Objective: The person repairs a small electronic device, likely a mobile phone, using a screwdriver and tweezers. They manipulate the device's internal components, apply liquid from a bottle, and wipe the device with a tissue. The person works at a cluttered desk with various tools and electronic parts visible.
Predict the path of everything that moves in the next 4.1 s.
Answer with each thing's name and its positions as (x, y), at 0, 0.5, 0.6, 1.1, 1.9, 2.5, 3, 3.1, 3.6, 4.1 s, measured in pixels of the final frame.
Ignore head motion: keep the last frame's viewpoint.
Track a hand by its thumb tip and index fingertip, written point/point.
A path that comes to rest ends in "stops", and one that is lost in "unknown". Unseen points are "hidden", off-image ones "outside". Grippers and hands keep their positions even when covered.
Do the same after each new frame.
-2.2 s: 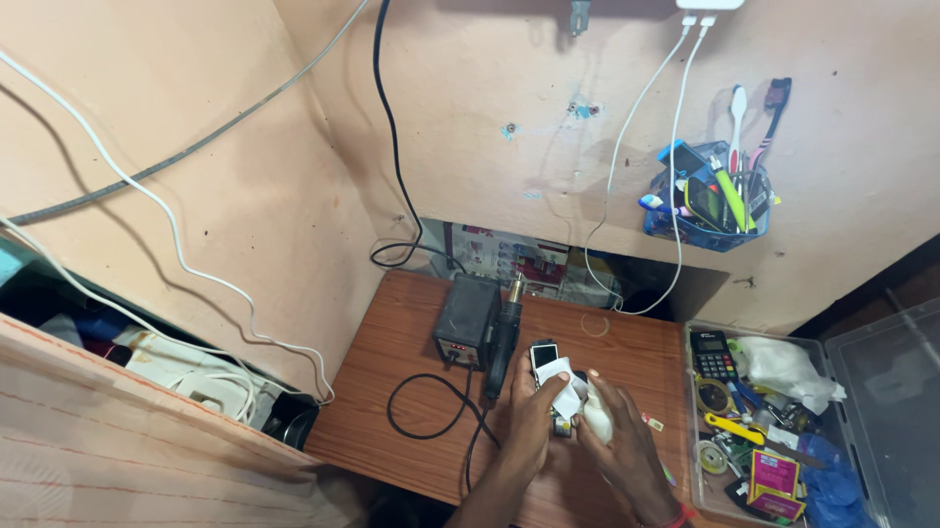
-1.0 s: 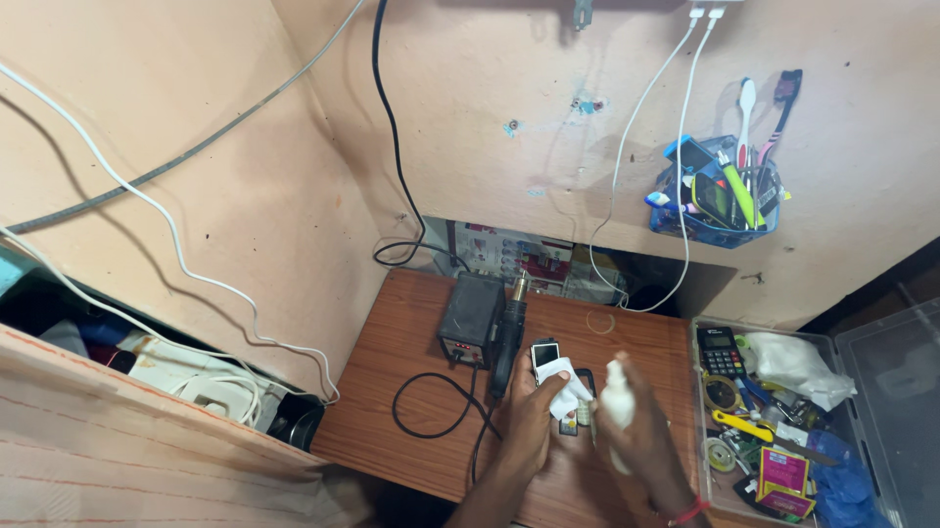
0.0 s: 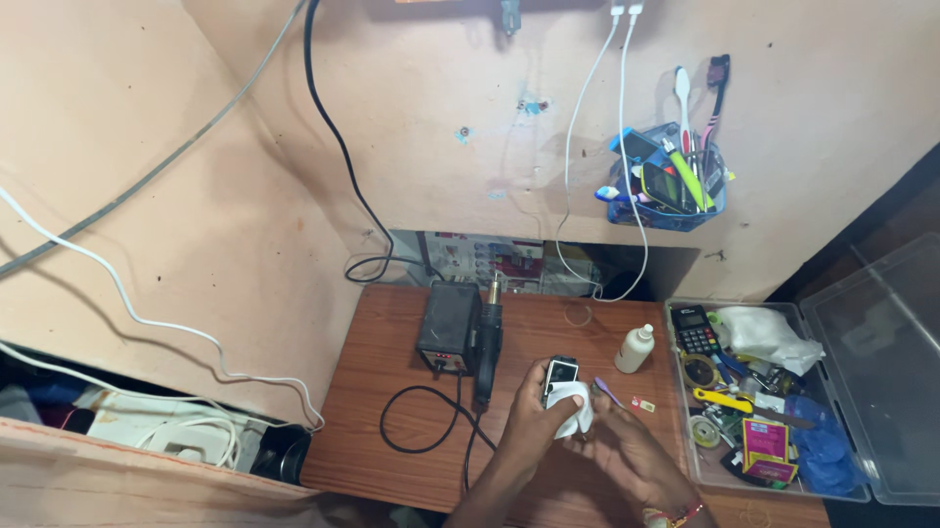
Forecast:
opened mobile phone board with screen: (560, 380) (534, 375) (530, 374) (527, 395) (520, 400) (522, 404) (528, 415) (529, 398) (515, 396) (518, 398)
white tissue: (573, 406) (565, 404) (565, 401) (570, 389) (549, 393) (543, 389) (536, 388) (533, 405) (541, 395) (537, 375)
left hand: (579, 399)/(568, 364) (552, 389)/(542, 358) (547, 385)/(538, 357) (546, 394)/(536, 369) (521, 404)/(525, 375) (521, 408)/(531, 369) (524, 405)/(538, 367) (524, 401)/(541, 370) (513, 396)/(528, 361) (515, 396)/(531, 362)
right hand: (602, 404)/(581, 399) (594, 406)/(581, 398) (596, 405)/(582, 397) (588, 384)/(568, 378) (571, 406)/(544, 389) (563, 414)/(546, 397) (564, 415)/(545, 395) (563, 416)/(546, 399) (574, 409)/(550, 391) (566, 408)/(548, 392)

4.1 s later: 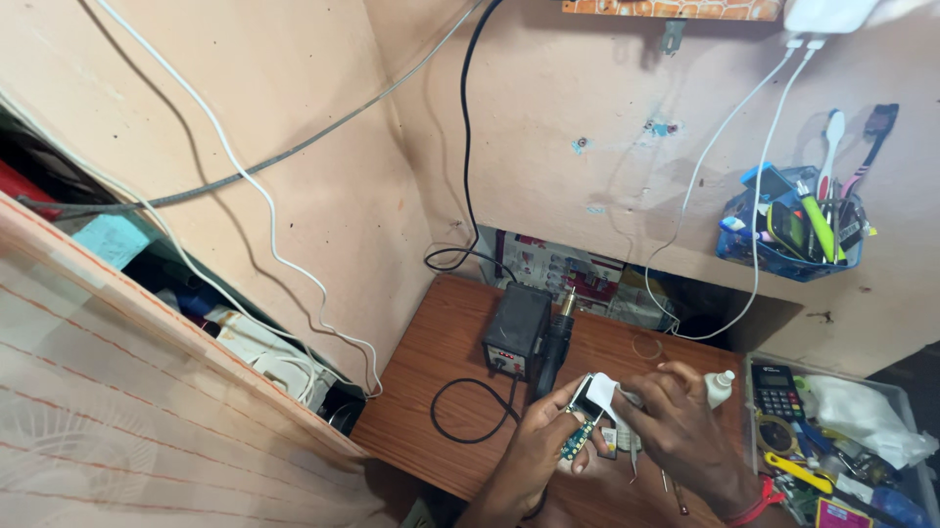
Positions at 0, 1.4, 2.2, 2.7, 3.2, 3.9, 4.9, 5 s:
white tissue: (604, 395) (599, 419) (600, 419) (612, 410) (614, 405) (607, 404) (618, 411) (599, 447)
left hand: (582, 409)/(602, 380) (589, 420)/(610, 393) (591, 420)/(613, 394) (583, 419)/(603, 389) (576, 417)/(606, 388) (560, 391)/(616, 394) (553, 391)/(608, 392) (559, 388)/(623, 408)
right hand: (629, 434)/(613, 413) (629, 449)/(608, 426) (642, 441)/(616, 418) (646, 444)/(623, 417) (648, 449)/(626, 426) (636, 440)/(616, 413) (653, 461)/(629, 434) (643, 464)/(622, 441)

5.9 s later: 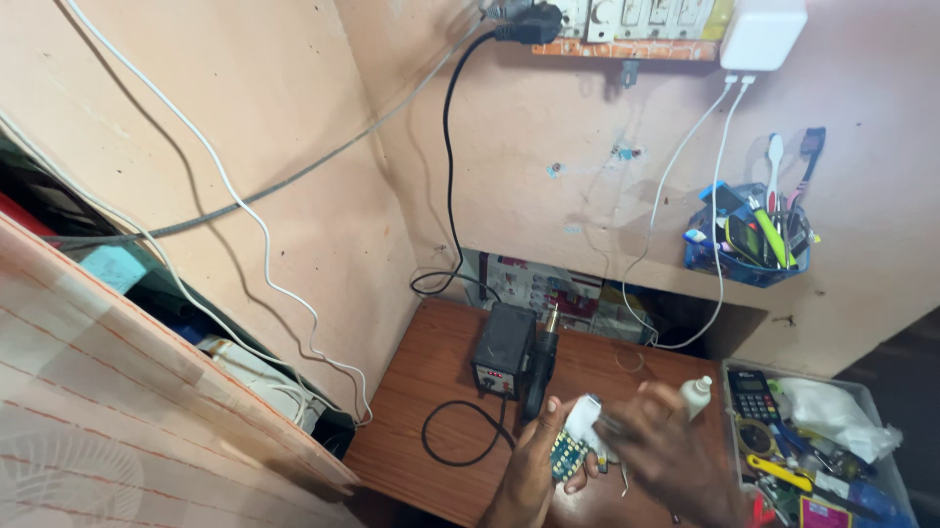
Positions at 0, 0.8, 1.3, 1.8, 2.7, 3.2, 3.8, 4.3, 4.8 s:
opened mobile phone board with screen: (571, 444) (582, 429) (581, 429) (577, 431) (583, 421) (579, 422) (571, 425) stops
white tissue: (585, 419) (578, 446) (584, 447) (600, 434) (579, 439) (589, 437) (602, 406) stops
right hand: (615, 456)/(596, 433) (621, 461)/(599, 438) (632, 463)/(607, 443) (643, 445)/(624, 423) (618, 448)/(600, 432) (629, 448)/(606, 431) (633, 439)/(608, 421) stops

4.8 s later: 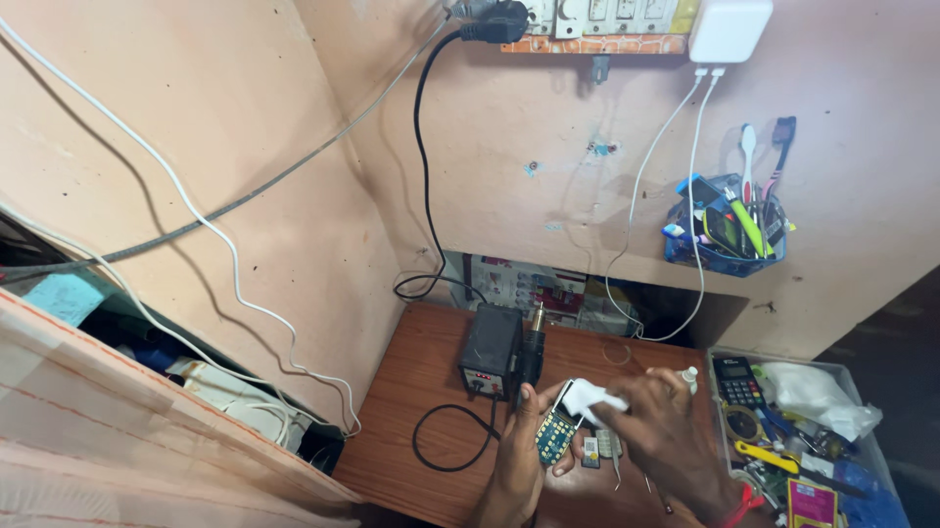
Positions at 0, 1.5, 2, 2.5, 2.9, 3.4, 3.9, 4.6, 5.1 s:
opened mobile phone board with screen: (561, 424) (573, 429) (575, 425) (574, 425) (570, 417) (579, 404) (577, 398) (582, 404) (589, 402)
white tissue: (587, 397) (599, 398) (603, 393) (605, 404) (693, 404) (654, 423) (641, 401) (627, 396) (632, 406)
left hand: (520, 383)/(584, 386) (532, 387)/(595, 390) (536, 385)/(597, 385) (535, 385)/(596, 388) (528, 387)/(583, 382) (546, 383)/(584, 376) (567, 395)/(577, 372) (570, 404)/(577, 366) (586, 402)/(588, 368)
right hand: (620, 437)/(594, 416) (633, 427)/(609, 417) (627, 430)/(605, 413) (636, 431)/(617, 413) (703, 421)/(698, 393) (672, 440)/(649, 409) (681, 411)/(635, 397) (650, 400)/(624, 393) (648, 406)/(616, 395)

